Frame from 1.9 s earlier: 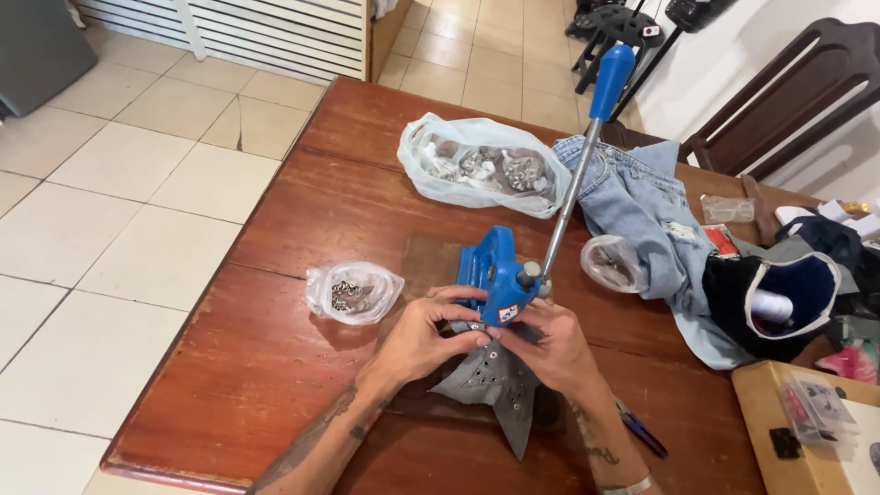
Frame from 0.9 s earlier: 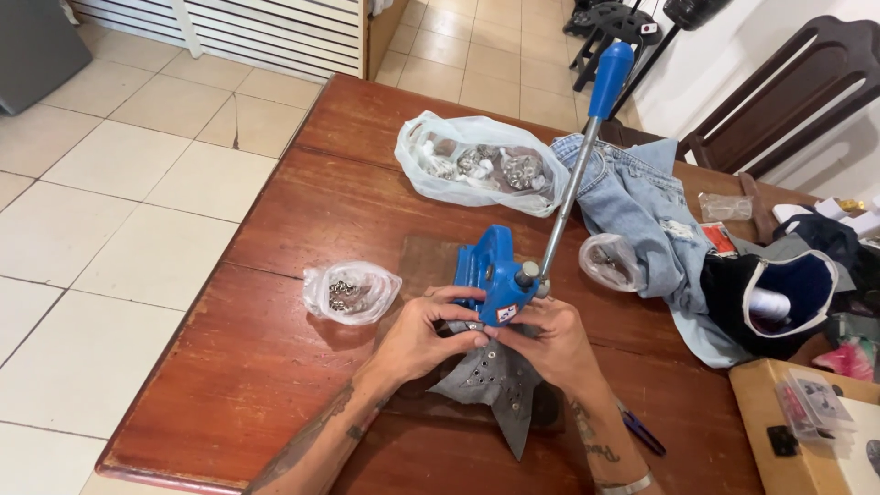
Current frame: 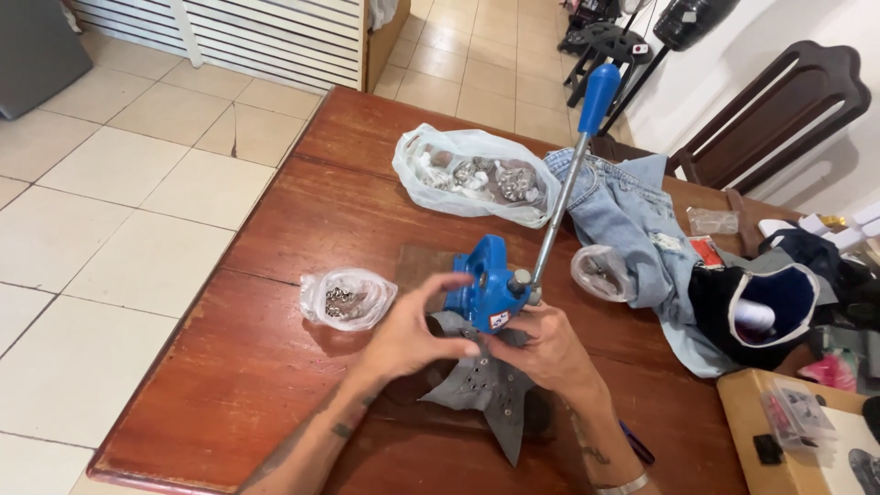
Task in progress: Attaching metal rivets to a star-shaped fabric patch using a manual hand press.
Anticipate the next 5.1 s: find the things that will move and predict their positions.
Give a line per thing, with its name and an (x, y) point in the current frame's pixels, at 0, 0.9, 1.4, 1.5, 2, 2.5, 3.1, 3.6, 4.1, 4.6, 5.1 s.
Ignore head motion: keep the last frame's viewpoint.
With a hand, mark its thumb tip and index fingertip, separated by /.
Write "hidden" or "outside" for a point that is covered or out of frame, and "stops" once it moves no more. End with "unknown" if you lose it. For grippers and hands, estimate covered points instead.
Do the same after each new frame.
grey star-shaped fabric patch: (485, 381) (454, 338) (476, 371) (469, 372) (478, 374) (483, 363) (487, 369) (469, 398) (425, 453) (404, 473) (411, 476)
hand press lever with blue grip: (573, 168) (561, 355) (498, 391) (501, 395) (624, 187) (572, 168) stops
left hand: (480, 348)/(470, 276) (672, 488)/(622, 475) (493, 444)/(471, 439) (491, 436)/(471, 442) (706, 158)/(679, 198) (510, 157)/(500, 154) (451, 337)/(448, 328) (424, 392)/(419, 370) (391, 440)/(382, 421) (392, 446)/(383, 428) (394, 448)/(386, 433)
right hand: (483, 339)/(487, 338) (477, 342)/(482, 332) (478, 335)/(490, 325) (478, 337)/(490, 327) (513, 310)/(505, 292) (495, 322)/(499, 289) (502, 331)/(505, 296) (483, 380)/(489, 340) (518, 389)/(506, 382) (321, 297)/(317, 303) (347, 295)/(342, 297)

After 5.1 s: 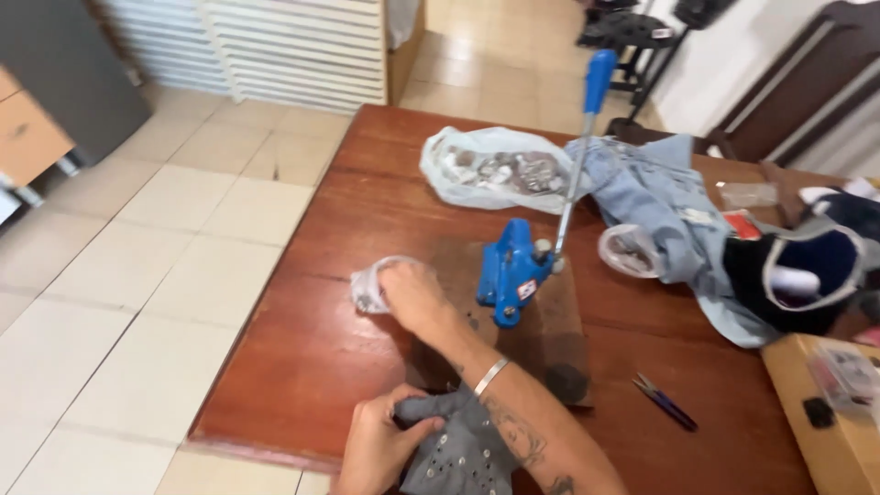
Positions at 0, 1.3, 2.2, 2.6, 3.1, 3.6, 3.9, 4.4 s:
grey star-shaped fabric patch: (458, 447) (488, 438) (514, 346) (509, 347) (515, 347) (519, 355) (516, 358) (529, 356)
left hand: (440, 422)/(432, 409) (453, 427)/(447, 413) (505, 309)/(493, 296) (506, 311)/(494, 298) (504, 311)/(482, 272) (513, 326)/(511, 310) (512, 329)/(510, 311) (513, 335)/(508, 314)
right hand: (388, 290)/(384, 293) (511, 376)/(510, 341) (519, 300)/(520, 297) (511, 309)/(514, 307) (513, 311)/(514, 309) (514, 313)/(514, 311) (515, 315)/(520, 314) (566, 287)/(576, 279)

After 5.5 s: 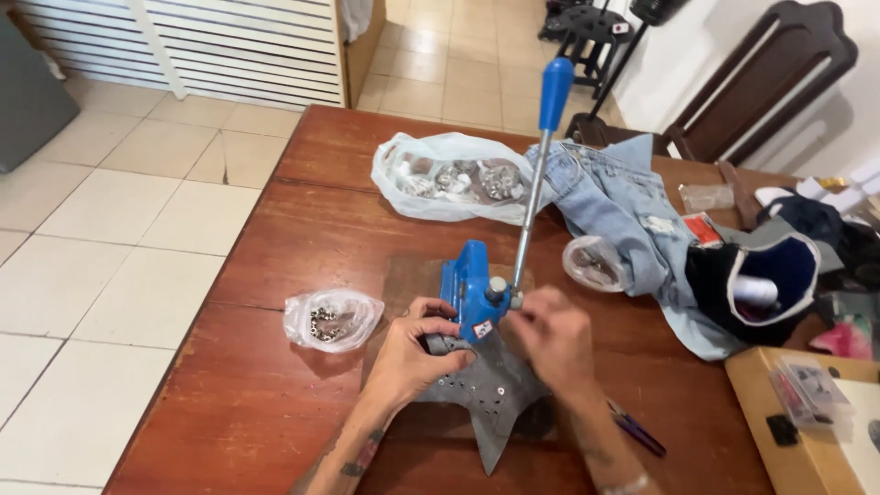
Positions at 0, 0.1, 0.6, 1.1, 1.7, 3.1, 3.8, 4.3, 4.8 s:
grey star-shaped fabric patch: (487, 382) (482, 384) (477, 392) (477, 393) (478, 396) (462, 384) (452, 379) (448, 371) (462, 377)
hand press lever with blue grip: (540, 162) (540, 162) (540, 162) (540, 162) (540, 162) (530, 166) (481, 396) (526, 429) (527, 163)
left hand: (472, 357)/(470, 337) (472, 358)/(470, 339) (472, 357)/(465, 342) (476, 356)/(469, 341) (470, 372)/(465, 333) (584, 60)/(542, 54) (476, 441)/(482, 476) outside (565, 25)/(559, 60)
right hand: (516, 309)/(513, 305) (491, 335)/(495, 327) (474, 344)/(476, 338) (470, 349)/(467, 341) (460, 351)/(469, 352) (464, 343)/(463, 338) (461, 348)/(467, 339) (488, 320)/(482, 306) (490, 327)/(478, 307)

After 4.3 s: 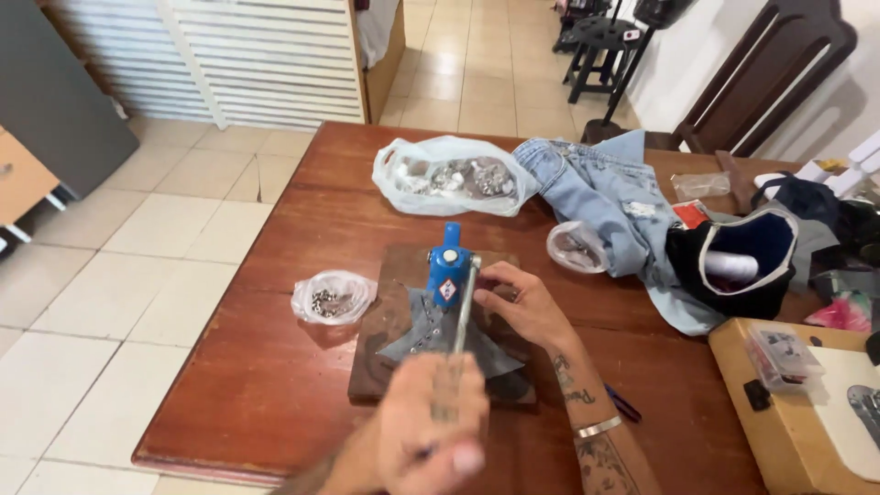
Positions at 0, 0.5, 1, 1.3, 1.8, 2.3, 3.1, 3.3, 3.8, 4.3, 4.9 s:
grey star-shaped fabric patch: (437, 341) (450, 347) (455, 352) (458, 353) (419, 364) (424, 398) (437, 426) (338, 414) (330, 430) (322, 445) (350, 430)
hand press lever with blue grip: (458, 344) (487, 146) stops
small brass press die: hidden hidden hidden hidden hidden hidden (403, 349) (403, 349) (426, 330) (445, 315) (444, 313)
left hand: (475, 438)/(451, 452) (513, 29)/(510, 58) (425, 176)/(420, 189) (432, 298)/(432, 320) (386, 339)/(397, 338) (396, 361)/(414, 359) (427, 389)/(423, 382) (296, 401)/(284, 398) unknown
right hand: (472, 294)/(468, 283) (473, 300)/(467, 286) (468, 326)/(468, 289) (469, 316)/(468, 300) (491, 326)/(488, 323) (462, 350)/(438, 337) (452, 399)/(453, 378) (472, 373)/(474, 353) (409, 352)/(405, 344) (446, 320)/(454, 312) (443, 321)/(451, 313)

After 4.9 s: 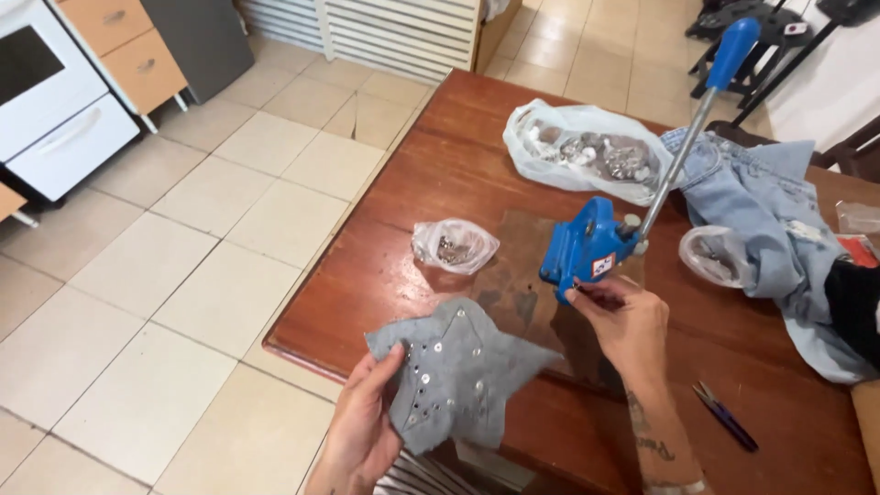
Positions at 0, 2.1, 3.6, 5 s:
grey star-shaped fabric patch: (454, 371) (529, 410) (540, 454) (533, 453)
purple thread snips: (725, 415) (725, 415) (573, 432) (543, 434)
right hand: (568, 293)/(577, 288) (784, 459)/(812, 440) (568, 435)/(570, 436) (539, 442)/(557, 446)

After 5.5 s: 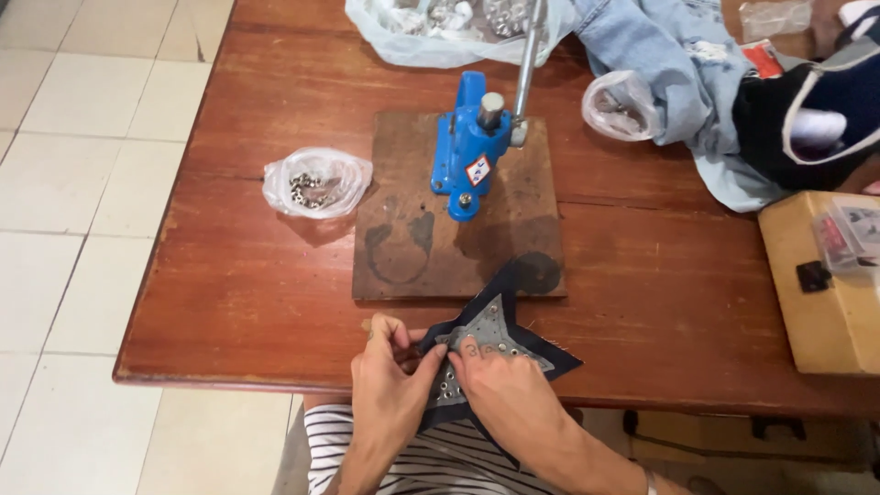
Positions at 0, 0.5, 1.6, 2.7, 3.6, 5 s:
purple thread snips: (455, 351) (472, 353) (475, 369) (491, 363) (450, 348) (461, 347)
left hand: (442, 349)/(405, 351) (443, 353)/(401, 353) (444, 368)/(412, 354) (432, 361)/(407, 328) (426, 344)/(424, 338) (428, 339)/(428, 342)
right hand: (453, 359)/(473, 353) (470, 355)/(485, 380) (478, 380)/(493, 374) (489, 376)/(504, 367) (450, 357)/(469, 353) (458, 356)/(477, 349)

